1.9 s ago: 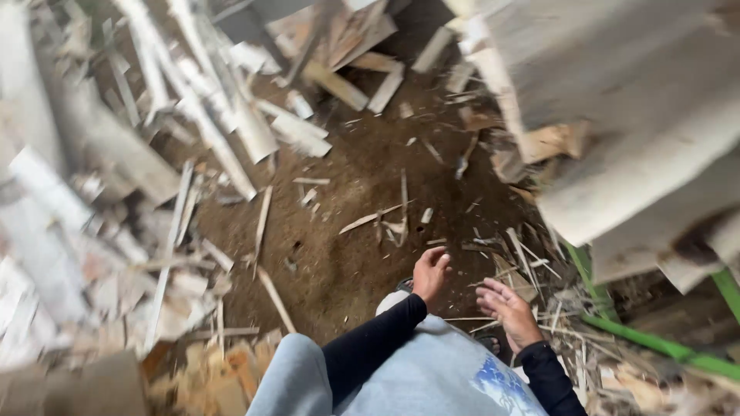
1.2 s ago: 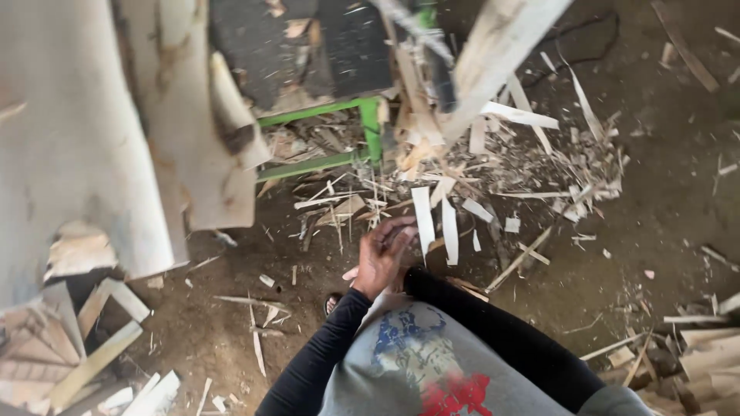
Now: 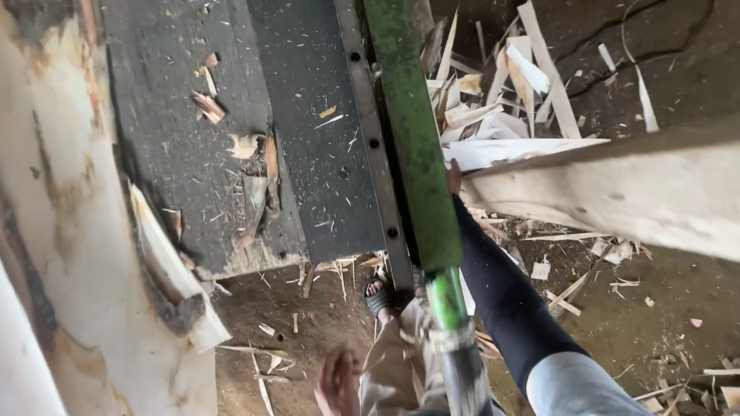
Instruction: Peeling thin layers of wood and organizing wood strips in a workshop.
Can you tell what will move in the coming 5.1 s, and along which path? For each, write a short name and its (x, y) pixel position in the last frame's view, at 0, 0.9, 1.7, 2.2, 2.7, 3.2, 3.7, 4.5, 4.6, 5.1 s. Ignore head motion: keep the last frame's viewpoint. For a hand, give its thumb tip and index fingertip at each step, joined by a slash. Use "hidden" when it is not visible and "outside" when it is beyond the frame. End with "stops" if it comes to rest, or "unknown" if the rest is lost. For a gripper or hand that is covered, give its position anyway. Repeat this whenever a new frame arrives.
narrow veneer strip with bark-stained edge: hidden hidden hidden hidden hidden (444, 93) (501, 19) (170, 57) (154, 80) (79, 55)
pale tapered veneer strip: hidden hidden hidden hidden hidden hidden (421, 70) (115, 136) (87, 149) (32, 251)
right hand: (445, 151)/(424, 146) (449, 123)/(467, 121) (433, 156)/(442, 139) (420, 178)/(432, 159) (430, 189)/(438, 168) (439, 195)/(442, 190) (474, 235)/(477, 231) (302, 324)/(308, 290) (286, 332)/(288, 286) (281, 373)/(285, 348)

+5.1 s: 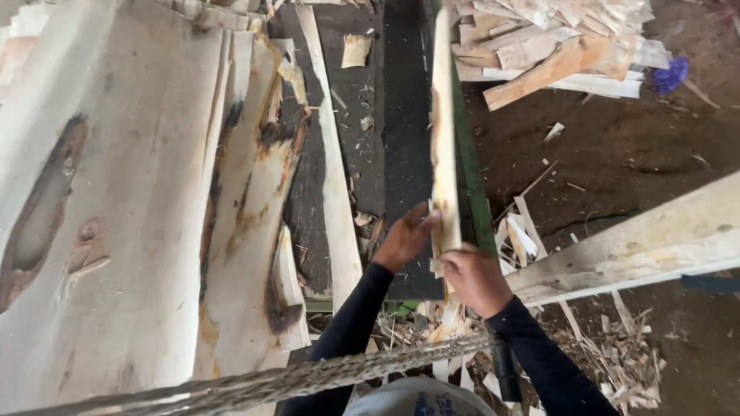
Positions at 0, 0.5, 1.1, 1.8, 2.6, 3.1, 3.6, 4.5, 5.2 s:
narrow veneer strip with bark-stained edge: (444, 133) (406, 195) (404, 216) (411, 227) (414, 190) (404, 190) (368, 250) (327, 208) (371, 213)
green cutter blade lever: (468, 162) (468, 162) (468, 162) (468, 162) (459, 172) (457, 175) (478, 175) stops
left hand: (434, 215)/(421, 207) (404, 282)/(411, 280) (413, 307)/(406, 293) (418, 315)/(405, 289) (421, 277)/(408, 249) (397, 269)/(393, 249) (314, 324)/(328, 297) (335, 235)/(340, 238) (354, 188)/(356, 187)
right hand: (445, 265)/(443, 260) (532, 260)/(527, 254) (452, 331)/(448, 326) (459, 329)/(459, 318) (477, 328)/(481, 304) (488, 326)/(485, 303) (397, 267)/(416, 232) (369, 256)/(382, 257) (475, 374)/(479, 362)

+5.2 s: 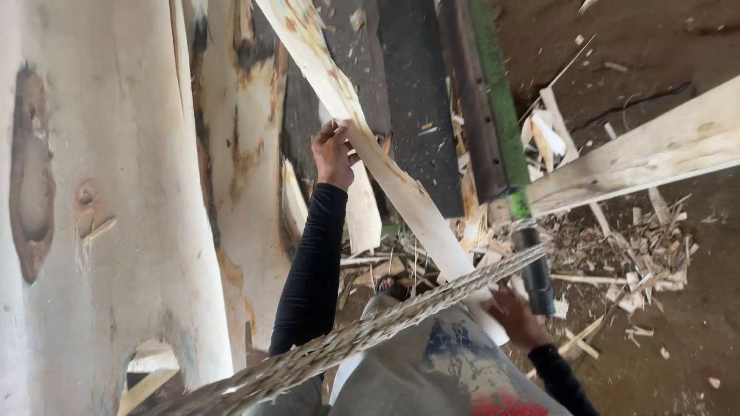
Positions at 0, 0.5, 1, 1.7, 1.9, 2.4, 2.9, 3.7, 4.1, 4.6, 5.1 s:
narrow veneer strip with bark-stained edge: (368, 150) (430, 99) (426, 112) (422, 113) (428, 106) (411, 111) (392, 92) (417, 106) (314, 126) (210, 256) hidden
green cutter blade lever: (495, 92) (495, 92) (472, 88) (470, 100) (462, 117) (457, 113) (454, 91) (482, 84) (486, 90) (410, 60) (453, 67)
left hand: (345, 123)/(348, 121) (434, 238)/(434, 228) (441, 238)/(426, 209) (435, 214)/(421, 188) (439, 217)/(432, 189) (419, 197)/(408, 178) (388, 202)/(387, 191) (431, 215)/(432, 222) (363, 254)/(364, 260) (293, 340)/(297, 347) (323, 222)/(303, 212)
right hand: (489, 303)/(493, 292) (446, 241)/(453, 240) (501, 273)/(507, 237) (501, 284)/(511, 248) (486, 283)/(502, 256) (490, 281)/(497, 258) (490, 275)/(499, 251) (510, 271)/(525, 252) (496, 266)/(512, 247) (472, 222)/(485, 209) (511, 228)/(517, 220)

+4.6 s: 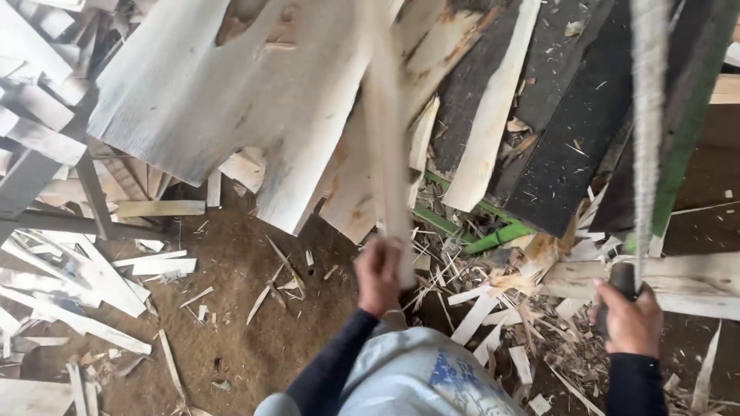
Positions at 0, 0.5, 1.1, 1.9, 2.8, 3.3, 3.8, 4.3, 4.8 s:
pale tapered veneer strip: (495, 104) (495, 104) (541, 72) (486, 196) (505, 182) (516, 160) (498, 164) (577, 190) (586, 183)
green cutter blade lever: (682, 121) (708, 157) (724, 166) (721, 189) (699, 211) outside (668, 215) (703, 204) (683, 207)
left hand: (386, 246)/(383, 253) (461, 184)/(448, 163) (489, 180)/(481, 179) (370, 234)/(387, 218) (465, 146)/(468, 154) (502, 125)/(502, 125) (472, 145)/(474, 146) (555, 207)/(560, 184) (565, 200)/(572, 171)
right hand: (594, 283)/(608, 283) (624, 314)/(627, 313) (593, 324)/(597, 318) (605, 346)/(611, 329) (587, 349)/(601, 340) (639, 364)/(656, 346) (554, 340)/(572, 337) (599, 349)/(626, 330) (585, 342)/(618, 327)

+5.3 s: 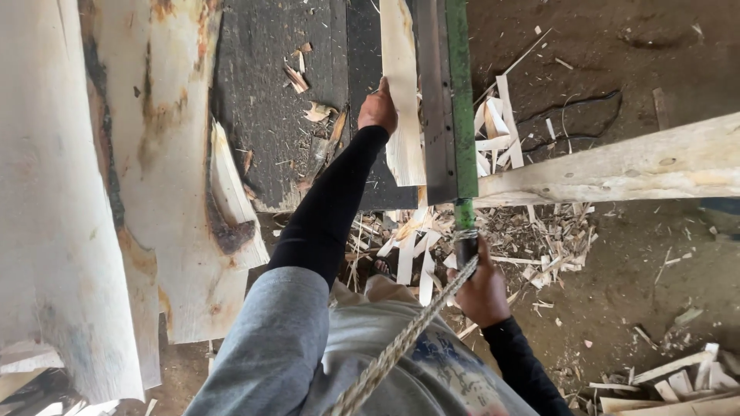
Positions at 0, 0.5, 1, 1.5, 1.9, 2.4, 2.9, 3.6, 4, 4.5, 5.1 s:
pale tapered veneer strip: (401, 83) (399, 84) (396, 83) (365, 81) (316, 39) (318, 146) (187, 139) hidden hidden hidden hidden
green cutter blade lever: (460, 98) (466, 93) (440, 105) (445, 103) (457, 106) (421, 33) stops
wide veneer sheet with oval knot hole: (46, 185) (46, 185) (46, 185) (46, 185) (46, 185) (46, 185) (46, 185) (46, 185) outside outside outside
stained veneer sheet with ragged bark edge: (162, 116) (162, 116) (162, 116) (162, 116) (162, 116) (162, 116) (162, 116) (162, 116) (162, 116) (188, 80) (118, 96)
left hand: (389, 106)/(381, 77) (384, 101)/(377, 73) (386, 92)/(372, 64) (369, 107)/(357, 93) (298, 46)/(269, 27) (325, 190)/(329, 182) (240, 265)/(247, 252) (134, 376)/(127, 367) (132, 338)/(136, 324) (131, 312)/(139, 303) (108, 308)/(127, 291)
right hand: (453, 269)/(476, 231) (465, 265)/(479, 232) (428, 253)/(448, 226) (439, 261)/(450, 236) (434, 264)/(456, 240) (431, 260)/(424, 234) (330, 266)/(323, 251) (169, 402)/(164, 385) (233, 317)/(234, 304) (278, 251)/(287, 246) (251, 258)/(258, 230)

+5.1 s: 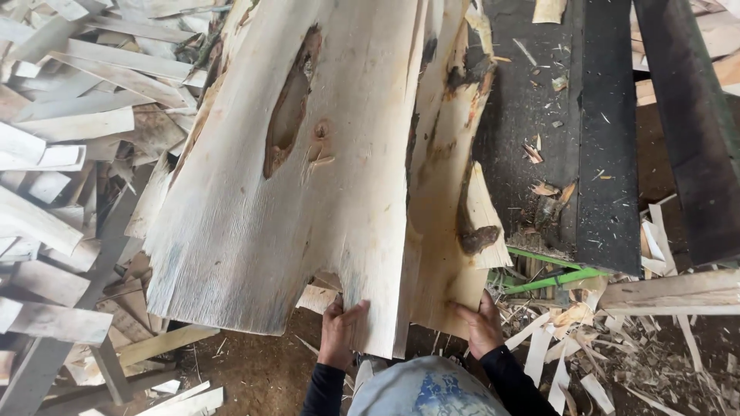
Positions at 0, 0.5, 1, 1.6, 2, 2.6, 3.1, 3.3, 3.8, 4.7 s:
wide veneer sheet with oval knot hole: (312, 150) (295, 159) (260, 157) (277, 148) (265, 129) (203, 124) (207, 126) (226, 114) (226, 114) hidden
wide veneer sheet with large bark-rimmed hole: hidden hidden hidden hidden hidden (361, 159) (396, 152) (402, 153) (407, 168) (266, 121)
stained veneer sheet with ragged bark edge: (445, 162) (435, 158) (469, 158) stops
left hand: (363, 303)/(366, 296) (338, 312)/(335, 295) (267, 315)/(240, 283) (244, 326)/(245, 280) (263, 328)/(267, 283) (173, 273)/(183, 265) (222, 283)/(230, 278) (245, 275)/(253, 269) (317, 331)/(323, 257) (191, 266)/(194, 251)
right hand: (454, 306)/(461, 285) (470, 284)/(471, 271) (425, 276)/(434, 262) (418, 235)/(406, 219) (306, 161)/(293, 117) (344, 243)/(366, 212) (453, 288)/(478, 282) (456, 287)/(477, 283) (493, 280)/(489, 275) (350, 240)/(357, 222)

